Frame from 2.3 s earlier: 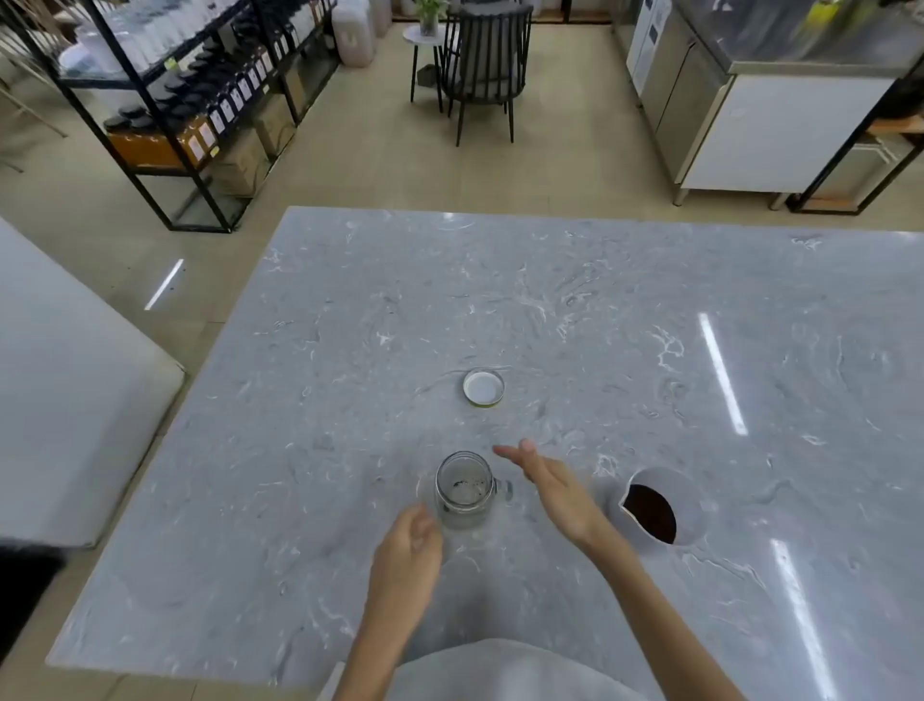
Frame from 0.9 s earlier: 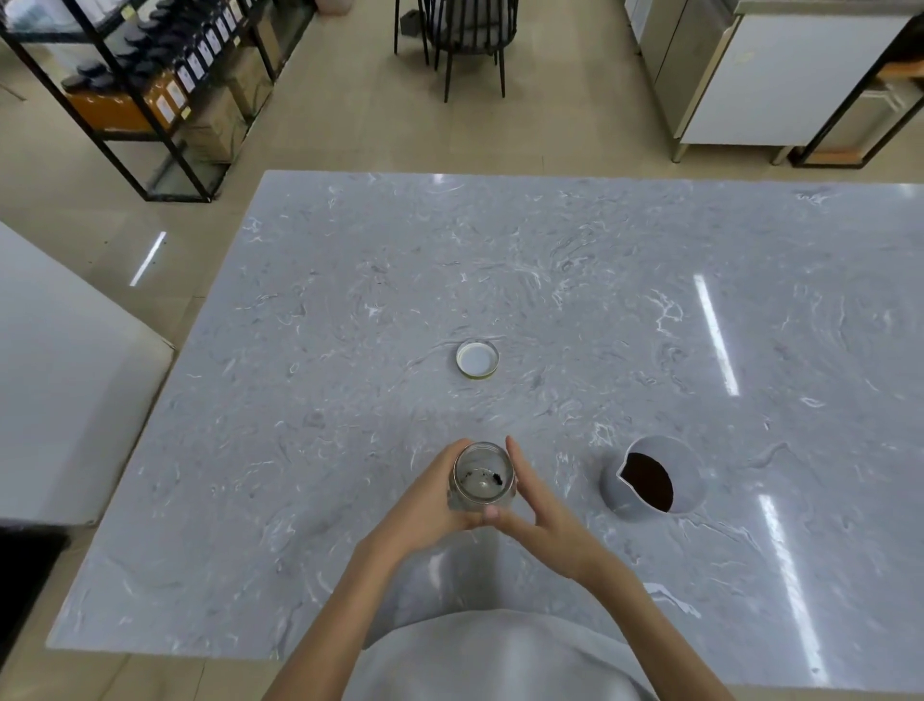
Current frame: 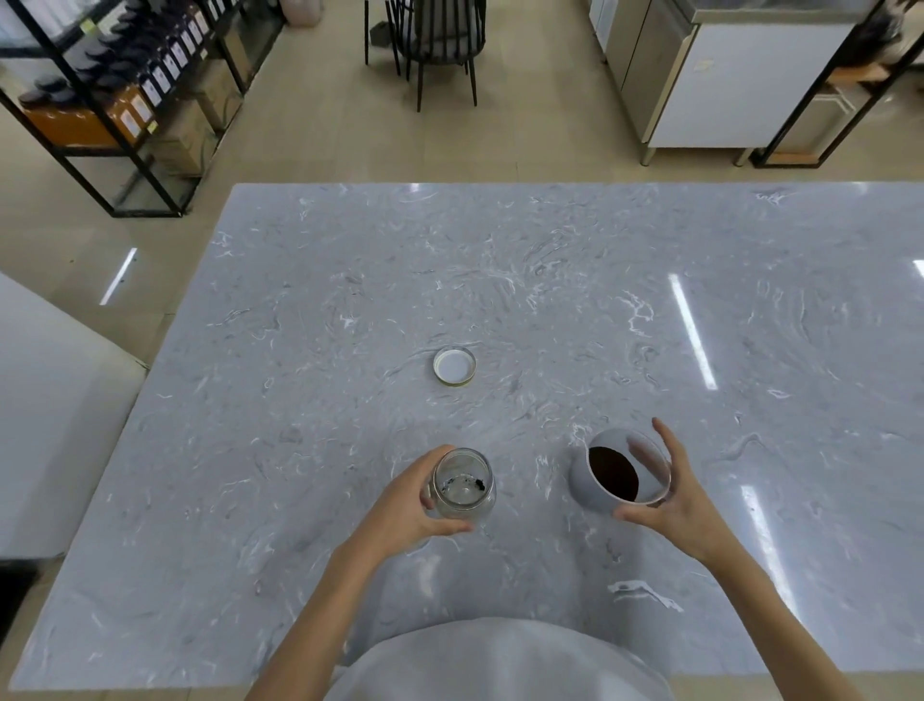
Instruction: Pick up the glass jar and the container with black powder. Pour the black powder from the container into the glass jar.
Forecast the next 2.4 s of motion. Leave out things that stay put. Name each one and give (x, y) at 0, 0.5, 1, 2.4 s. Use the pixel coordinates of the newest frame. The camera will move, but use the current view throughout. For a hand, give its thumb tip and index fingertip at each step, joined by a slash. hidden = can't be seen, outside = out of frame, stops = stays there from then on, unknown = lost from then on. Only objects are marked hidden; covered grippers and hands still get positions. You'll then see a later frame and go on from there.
glass jar with handle: (461, 484) (483, 469) (474, 476) (509, 290)
translucent plastic measuring cup: (621, 471) (628, 443) (635, 407) (721, 175)
left hand: (475, 528)/(459, 449) (504, 511)/(489, 433) (492, 520)/(479, 444) (561, 317)/(519, 238)
right hand: (614, 517)/(645, 423) (612, 475)/(642, 415) (619, 434)/(646, 365) (736, 179)/(728, 68)

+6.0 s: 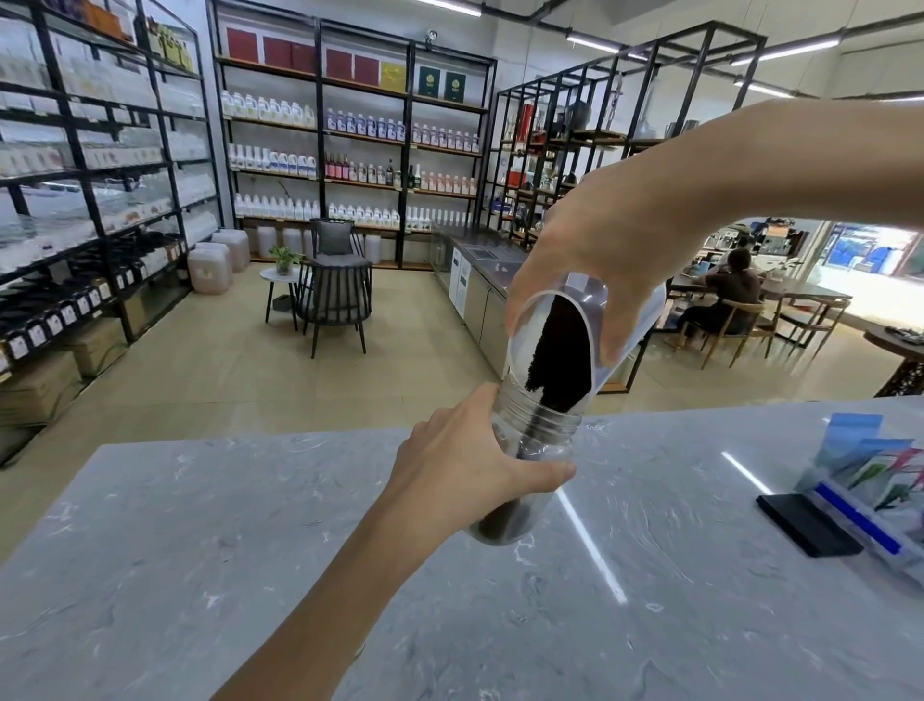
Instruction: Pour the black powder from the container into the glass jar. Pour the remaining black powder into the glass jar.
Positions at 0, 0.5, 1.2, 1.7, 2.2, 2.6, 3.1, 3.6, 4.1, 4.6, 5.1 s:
glass jar with handle: (524, 465) (524, 458) (453, 541) (415, 598) outside outside outside (383, 648) (424, 518) (429, 492) (447, 477)
translucent plastic measuring cup: hidden hidden (541, 440) (615, 578) (573, 683) outside outside (485, 589) (491, 439) (476, 401) (476, 378)
left hand: (575, 466)/(525, 413) (580, 457)/(527, 406) (497, 552)/(460, 464) (453, 623)/(422, 538) outside/(431, 643) outside outside (424, 688)/(389, 596) (462, 535)/(413, 467) (466, 500)/(411, 448) (484, 479)/(431, 443)

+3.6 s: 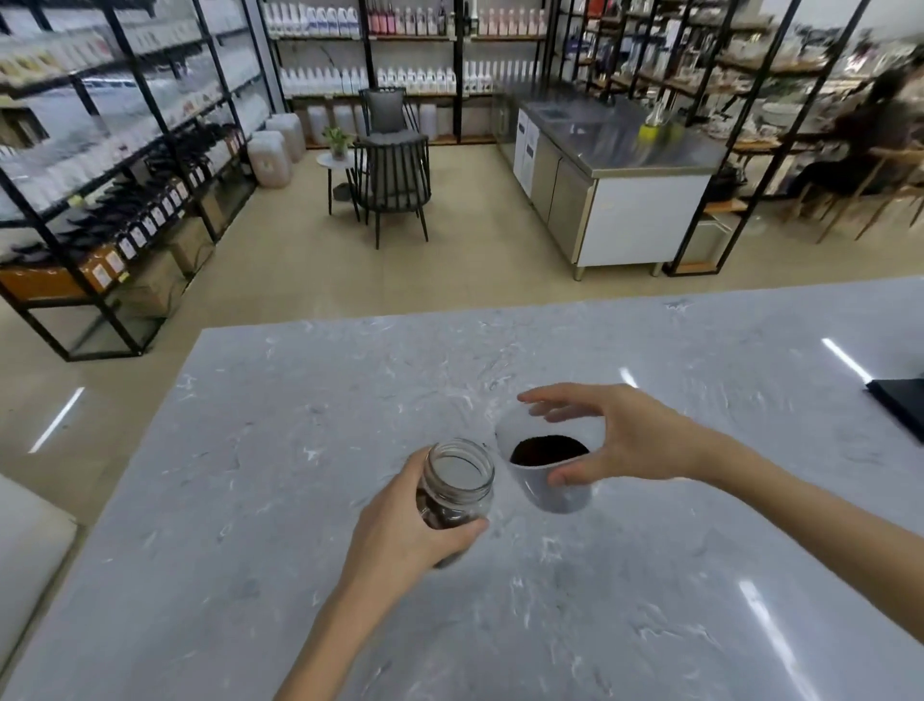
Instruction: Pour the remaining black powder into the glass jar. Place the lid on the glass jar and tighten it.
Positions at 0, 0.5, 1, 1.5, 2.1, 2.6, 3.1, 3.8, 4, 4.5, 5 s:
glass jar with handle: (453, 497) (486, 386) (490, 361) (509, 345) (531, 298) (543, 269) (532, 257) (482, 313) (467, 375) (405, 535) (412, 612)
translucent plastic measuring cup: (550, 454) (564, 304) (549, 259) (549, 231) (555, 187) (566, 156) (549, 147) (534, 192) (533, 240) (592, 468) (574, 573)
left hand: (492, 531)/(457, 456) (527, 402)/(475, 338) (531, 369)/(472, 318) (552, 347)/(494, 311) (583, 288)/(523, 261) (598, 251)/(535, 226) (586, 236)/(523, 218) (536, 312)/(491, 261) (513, 376)/(477, 315) (439, 559)/(403, 475) (440, 657)/(414, 568)
right hand: (549, 482)/(520, 395) (540, 344)/(483, 292) (533, 316)/(473, 271) (537, 265)/(513, 222) (583, 231)/(501, 211) (634, 194)/(559, 167) (599, 164)/(497, 145) (556, 262)/(458, 180) (528, 316)/(446, 215) (596, 503)/(565, 403) (560, 619)/(553, 514)

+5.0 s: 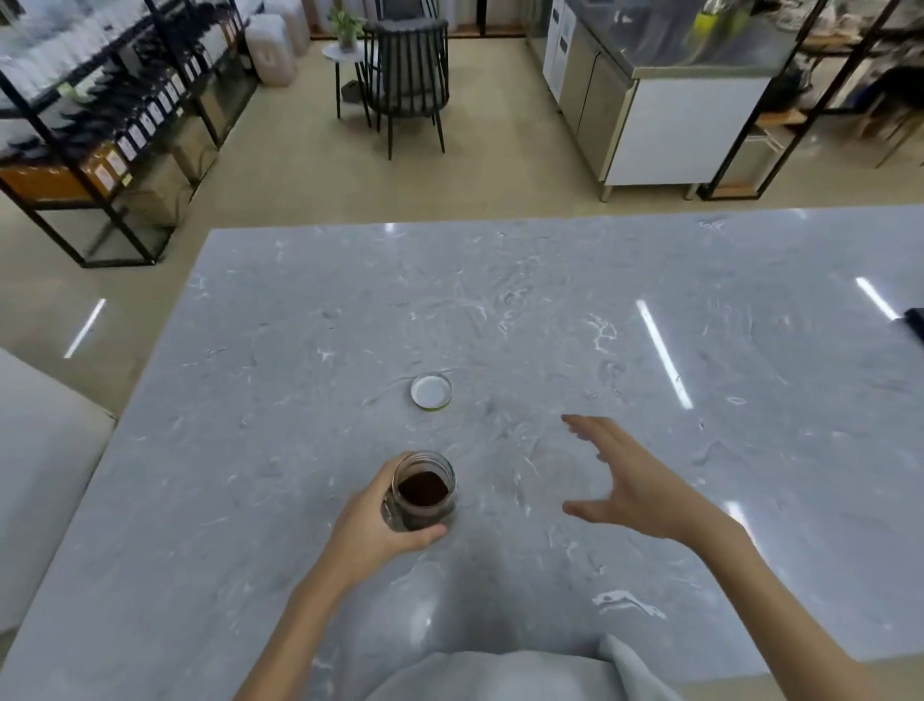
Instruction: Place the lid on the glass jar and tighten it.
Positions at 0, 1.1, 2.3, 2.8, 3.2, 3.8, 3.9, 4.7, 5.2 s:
glass jar with handle: (422, 493) (423, 490) (417, 482) (414, 502) (416, 493) (408, 510) (407, 511) (397, 513) (397, 509)
translucent plastic measuring cup: (577, 470) (531, 489) stops
gold metal jar lid: (430, 392) (430, 392) (413, 389) (423, 481) (463, 442) (420, 486) (421, 487) (409, 492) (414, 489)
left hand: (446, 532)/(424, 457) (430, 538)/(429, 445) (400, 355)/(436, 381) (444, 545)/(422, 459) (444, 524)/(425, 459) (440, 528)/(420, 461) stops
right hand: (562, 506)/(562, 415) (527, 533)/(534, 425) (404, 411)/(408, 362) (423, 505)/(392, 446) (471, 459)/(433, 408) (422, 513)/(388, 463) (418, 516)/(391, 463) (398, 513)/(381, 472) (395, 515)/(394, 453)

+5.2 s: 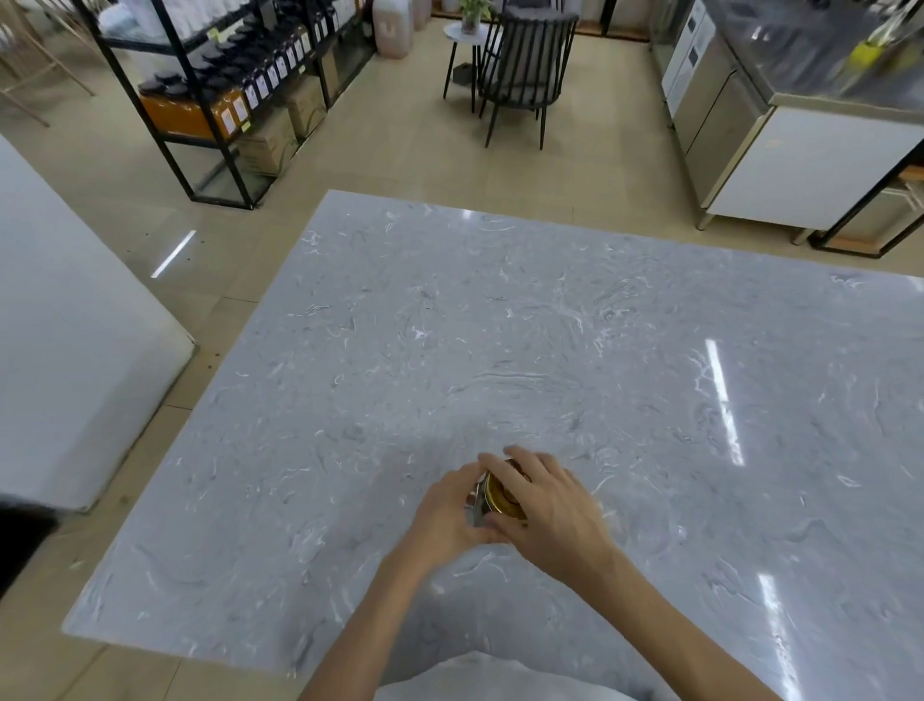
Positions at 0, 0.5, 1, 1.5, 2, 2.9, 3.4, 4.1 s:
glass jar with handle: (484, 506) (476, 513) (472, 516) (468, 518) (465, 521) (515, 494) (519, 370) (522, 366)
translucent plastic measuring cup: (618, 519) (618, 519) (618, 519) (618, 519) (618, 519) (620, 492) (611, 384) (629, 397)
gold metal jar lid: (505, 491) (493, 487) (493, 490) (493, 499) (481, 485) (503, 475) (506, 353) (510, 351)
left hand: (518, 533)/(499, 460) (505, 517)/(513, 486) (508, 509)/(521, 489) (504, 519)/(515, 485) (483, 523)/(486, 482) (507, 517)/(525, 450) (514, 395)/(521, 337) (522, 389)/(523, 327)
right hand: (483, 512)/(490, 450) (485, 476)/(491, 479) (480, 471)/(484, 478) (478, 477)/(481, 480) (468, 475)/(469, 479) (601, 500)/(623, 433) (593, 389)/(614, 342) (615, 401)/(638, 336)

